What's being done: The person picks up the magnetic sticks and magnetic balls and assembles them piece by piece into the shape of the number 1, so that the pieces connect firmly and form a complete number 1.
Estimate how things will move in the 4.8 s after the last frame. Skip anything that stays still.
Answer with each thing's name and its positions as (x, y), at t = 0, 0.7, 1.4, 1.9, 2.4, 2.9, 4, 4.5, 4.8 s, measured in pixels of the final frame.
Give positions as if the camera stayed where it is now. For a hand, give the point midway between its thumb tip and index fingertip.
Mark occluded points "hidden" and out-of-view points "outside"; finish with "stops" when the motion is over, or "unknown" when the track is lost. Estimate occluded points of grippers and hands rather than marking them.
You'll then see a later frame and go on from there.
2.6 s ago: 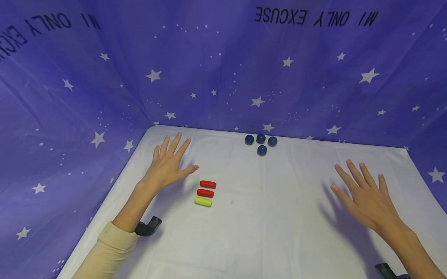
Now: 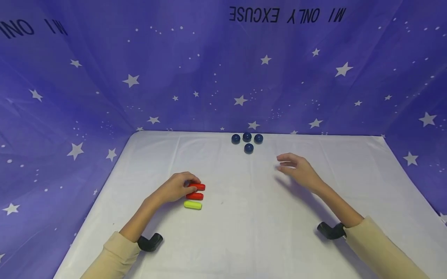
red magnetic stick: (197, 187) (197, 187) (197, 187) (198, 187) (198, 187) (205, 180) (222, 166) (231, 162) (237, 161)
left hand: (196, 188) (196, 188) (196, 188) (196, 188) (197, 187) (204, 182) (221, 168) (231, 165) (236, 163)
right hand: (277, 163) (259, 152) (250, 147) (248, 147) (249, 147) (251, 147) stops

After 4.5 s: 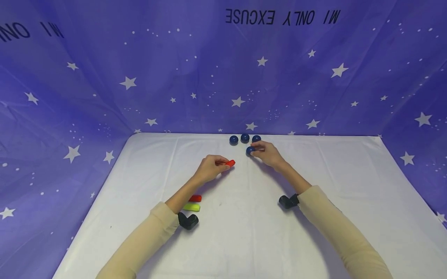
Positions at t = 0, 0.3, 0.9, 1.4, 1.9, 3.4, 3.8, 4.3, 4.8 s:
red magnetic stick: (229, 164) (235, 162) (239, 159) (242, 159) (245, 159) (269, 157) stops
blue magnetic ball: (250, 151) (250, 151) (251, 152) (250, 152) (251, 153) (271, 147) stops
left hand: (229, 166) (234, 164) (239, 161) (241, 161) (244, 161) (235, 147) (231, 141) stops
right hand: (250, 149) (250, 150) (251, 150) (250, 151) (251, 151) (272, 146) stops

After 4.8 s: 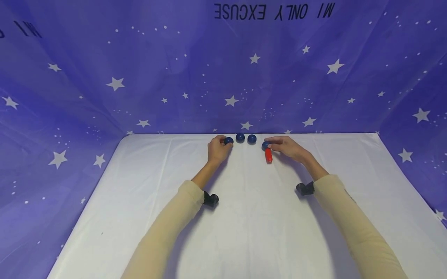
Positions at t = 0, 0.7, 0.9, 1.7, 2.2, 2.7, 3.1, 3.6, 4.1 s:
blue magnetic ball: (228, 141) (253, 158) (260, 164) (267, 167) stops
left hand: (228, 140) (253, 158) (260, 165) (268, 168) stops
right hand: (267, 144) (268, 144) (267, 144) (267, 144) (267, 144) (267, 143) (267, 143) (270, 142) (273, 158)

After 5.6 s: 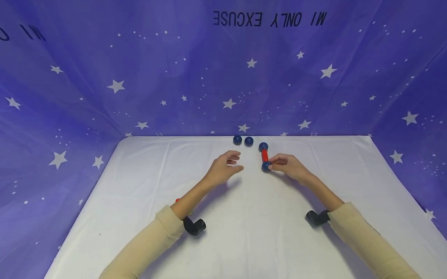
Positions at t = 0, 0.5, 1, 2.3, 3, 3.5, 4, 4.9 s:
red magnetic stick: (178, 200) (178, 200) (178, 200) (191, 194) (225, 187) (244, 186) (258, 185) (268, 179)
left hand: (241, 161) (205, 170) (186, 193) (190, 197) (225, 189) (244, 185) (259, 183) (268, 179)

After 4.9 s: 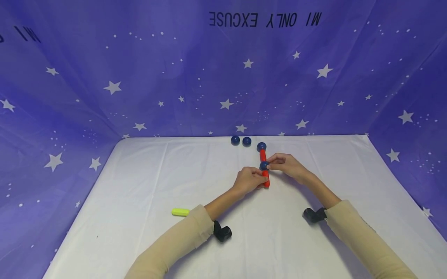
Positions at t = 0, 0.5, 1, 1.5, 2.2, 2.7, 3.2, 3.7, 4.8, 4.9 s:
left hand: (266, 179) (267, 178) (267, 177) (266, 177) (266, 177) (267, 178) (266, 178) (258, 167) (233, 138) (234, 138)

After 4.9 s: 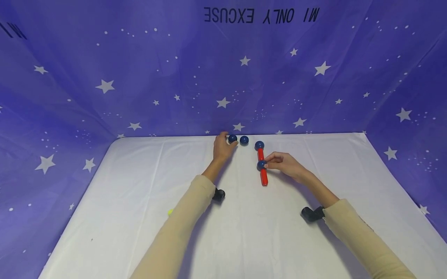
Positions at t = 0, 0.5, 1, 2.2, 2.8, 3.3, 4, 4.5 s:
blue magnetic ball: (233, 139) (232, 138) (234, 143) (256, 179) (264, 191) stops
left hand: (231, 137) (232, 137) (234, 141) (256, 180) (264, 192) stops

